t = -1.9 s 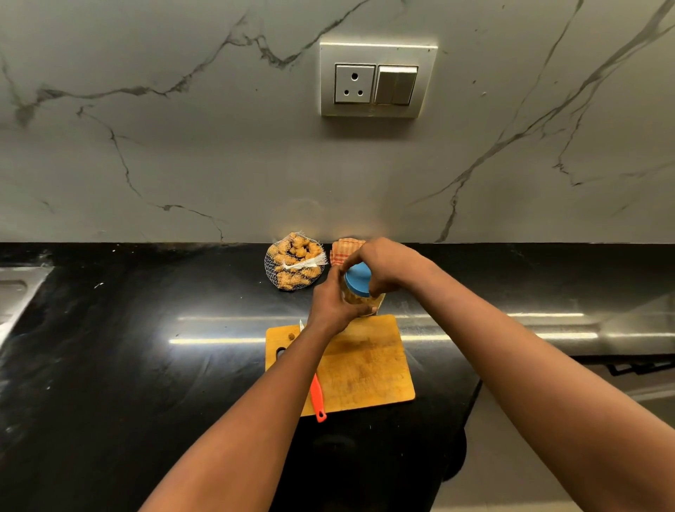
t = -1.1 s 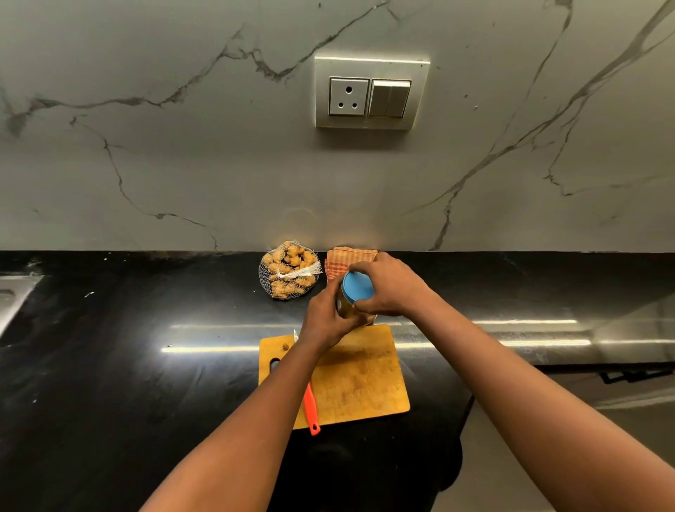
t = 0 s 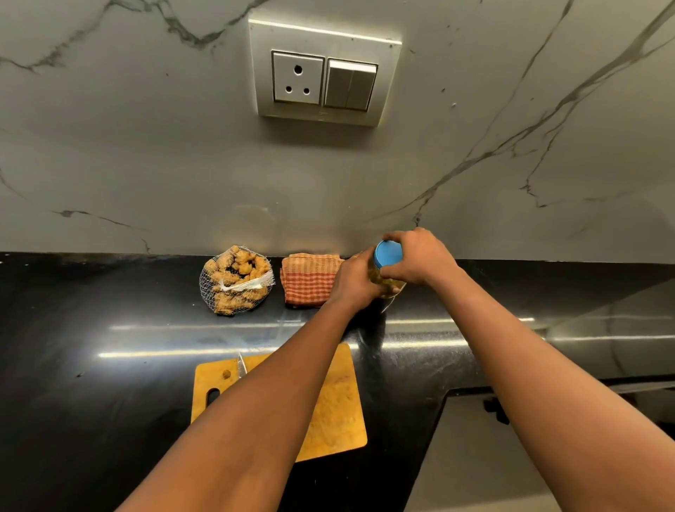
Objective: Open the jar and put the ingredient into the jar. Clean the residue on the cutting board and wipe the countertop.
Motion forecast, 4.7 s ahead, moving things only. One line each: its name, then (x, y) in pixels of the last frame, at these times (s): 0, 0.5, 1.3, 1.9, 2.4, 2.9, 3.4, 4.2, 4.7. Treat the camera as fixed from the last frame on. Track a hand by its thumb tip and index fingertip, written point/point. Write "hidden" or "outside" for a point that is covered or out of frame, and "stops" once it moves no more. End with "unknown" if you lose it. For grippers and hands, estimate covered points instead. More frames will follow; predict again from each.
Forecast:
wooden cutting board: (311, 406) (311, 406) (311, 406) (281, 410) (287, 405) (297, 416) (375, 499) outside (410, 489)
red-handled knife: (244, 368) (244, 368) (244, 368) (260, 392) (265, 384) (273, 389) (336, 453) (433, 506) (388, 493)
left hand: (400, 288)/(385, 252) (387, 296)/(363, 247) (223, 350)/(215, 321) (214, 443)/(184, 426) (211, 410)/(193, 419) (221, 438)/(214, 429) outside outside outside/(375, 508)
right hand: (379, 271)/(386, 236) (380, 274)/(392, 231) (246, 405)/(265, 391) (236, 425)/(256, 406) (244, 415)/(263, 402) (254, 441)/(264, 424) outside outside outside/(404, 507)

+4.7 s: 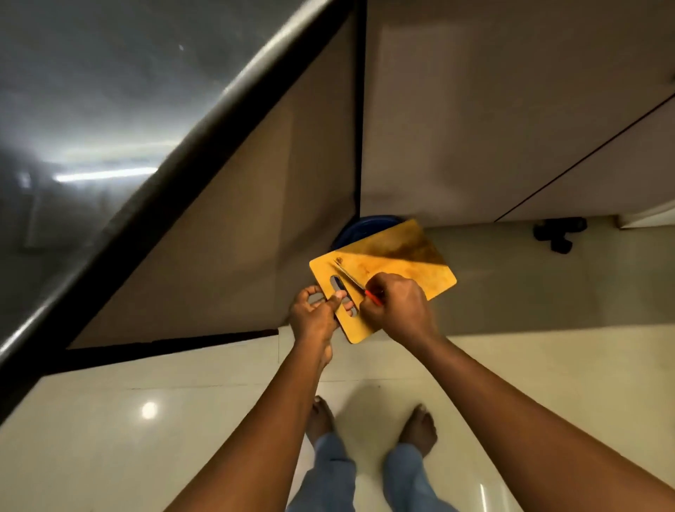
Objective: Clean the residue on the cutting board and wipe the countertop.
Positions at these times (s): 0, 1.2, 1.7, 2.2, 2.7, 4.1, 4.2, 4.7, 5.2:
wooden cutting board: (383, 274) (343, 301) (345, 309) (347, 322) (344, 306) (358, 292) (361, 290) (400, 288) (410, 255)
red-handled knife: (368, 293) (380, 273) (372, 294) (383, 277) (379, 282) (423, 265) (421, 258) (489, 239) (659, 159)
left hand: (343, 296)/(328, 290) (320, 321)/(305, 318) (326, 336)/(309, 334) (329, 346)/(311, 346) (326, 331)/(309, 330) (330, 312)/(313, 307) (331, 308)/(315, 303) (333, 329)/(308, 317) (154, 349)/(114, 309)
right hand: (363, 297)/(368, 289) (382, 273)/(384, 276) (378, 301)/(380, 300) (379, 277)/(382, 277) (382, 288)/(386, 288) (425, 272)/(427, 267) (421, 263)/(423, 258) (486, 244)/(487, 239) (657, 164)/(654, 153)

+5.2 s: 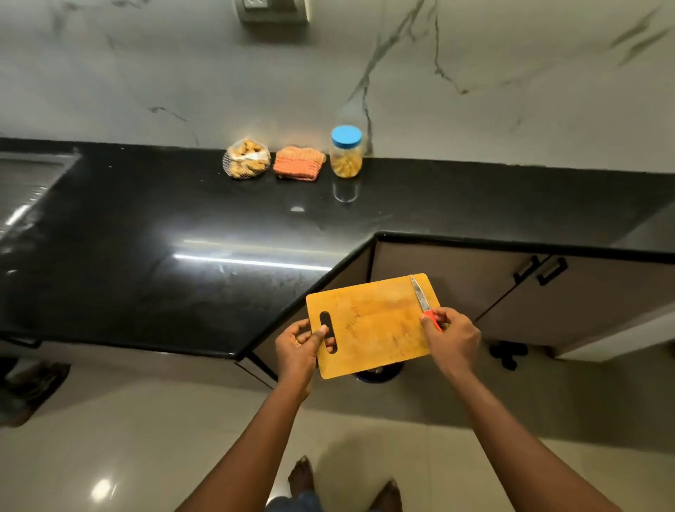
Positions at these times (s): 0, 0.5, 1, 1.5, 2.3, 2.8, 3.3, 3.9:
wooden cutting board: (374, 324) (261, 256) (244, 223) (256, 217) stops
red-handled knife: (429, 312) (309, 247) (284, 220) (291, 213) (224, 209) (209, 218) stops
left hand: (325, 330)/(316, 322) (202, 253)/(202, 258) (196, 212)/(197, 216) (212, 208)/(213, 215) (202, 209)/(203, 210) (201, 207)/(206, 208) (221, 202)/(203, 205) (225, 218)/(221, 187)
right hand: (427, 314)/(434, 311) (306, 248)/(314, 249) (281, 219)/(290, 223) (289, 213)/(297, 217) (219, 207)/(227, 209) (205, 216)/(213, 214) (232, 187)/(244, 179) (283, 176)/(291, 157)

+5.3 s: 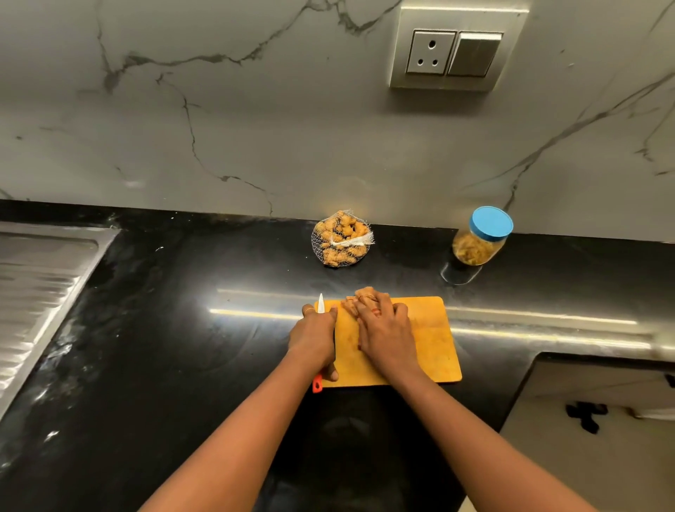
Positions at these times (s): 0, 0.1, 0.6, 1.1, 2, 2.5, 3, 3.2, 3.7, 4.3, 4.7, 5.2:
wooden cutting board: (388, 341) (388, 341) (388, 341) (388, 341) (388, 341) (383, 339) (393, 304) (387, 290) (298, 245) (321, 251) (325, 244) (336, 256)
red-handled knife: (320, 341) (320, 341) (320, 341) (320, 341) (320, 341) (319, 338) (333, 294) (325, 278) (228, 251) (250, 257) (251, 250) (259, 258)
orange checked cloth: (366, 303) (396, 300) (354, 318) (461, 310) (462, 324) (445, 319) (449, 294) (442, 294) (265, 310) (450, 306) (329, 326) (380, 330)
left hand: (330, 376)/(330, 308) (332, 381)/(330, 306) (335, 381)/(329, 330) (339, 379)/(331, 304) (337, 381)/(334, 300) (333, 332)/(314, 338) (342, 288)/(341, 292) (334, 273)/(333, 274) (235, 242)/(238, 245) (258, 249)/(264, 251) (258, 241)/(265, 245) (268, 251)/(274, 255)
right hand: (361, 324)/(358, 303) (393, 320)/(390, 299) (343, 340)/(341, 321) (462, 325)/(464, 312) (464, 340)/(465, 322) (445, 326)/(462, 307) (450, 294)/(463, 279) (440, 298)/(456, 280) (262, 338)/(258, 319) (447, 325)/(457, 306) (322, 360)/(311, 325) (365, 364)/(367, 328)

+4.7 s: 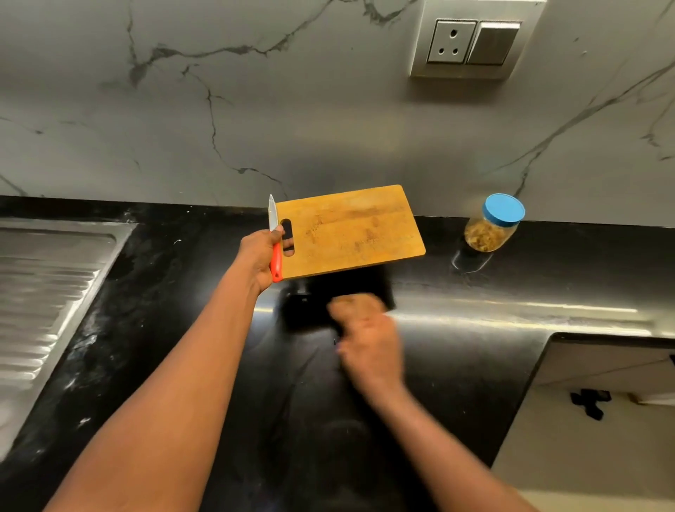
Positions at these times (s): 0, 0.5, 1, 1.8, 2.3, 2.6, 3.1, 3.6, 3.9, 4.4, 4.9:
wooden cutting board: (347, 231) (357, 243) (366, 243) (376, 272) (368, 274) (359, 274) (372, 284) (381, 313) (382, 332) (402, 344) (402, 346)
red-handled knife: (275, 238) (284, 246) (291, 246) (299, 271) (289, 272) (283, 270) (293, 282) (306, 306) (309, 324) (330, 331) (333, 331)
orange checked cloth: (353, 310) (399, 314) (517, 321) (508, 354) (280, 404) (389, 381) (363, 390) (456, 401) (525, 387) (464, 337) (428, 261)
left hand: (282, 229)/(288, 234) (292, 239)/(297, 243) (299, 238)/(307, 242) (308, 265)/(314, 268) (297, 267)/(305, 269) (291, 266)/(300, 268) (303, 277)/(308, 280) (316, 300)/(322, 303) (317, 318)/(324, 322) (336, 325)/(340, 331) (337, 325)/(332, 342)
right hand: (347, 343)/(336, 309) (386, 348)/(387, 313) (501, 345)/(506, 311) (491, 383)/(497, 353) (281, 458)/(275, 414) (374, 422)/(392, 387) (349, 431)/(365, 394) (455, 435)/(465, 411) (523, 409)/(539, 397) (471, 342)/(482, 332) (436, 266)/(443, 254)

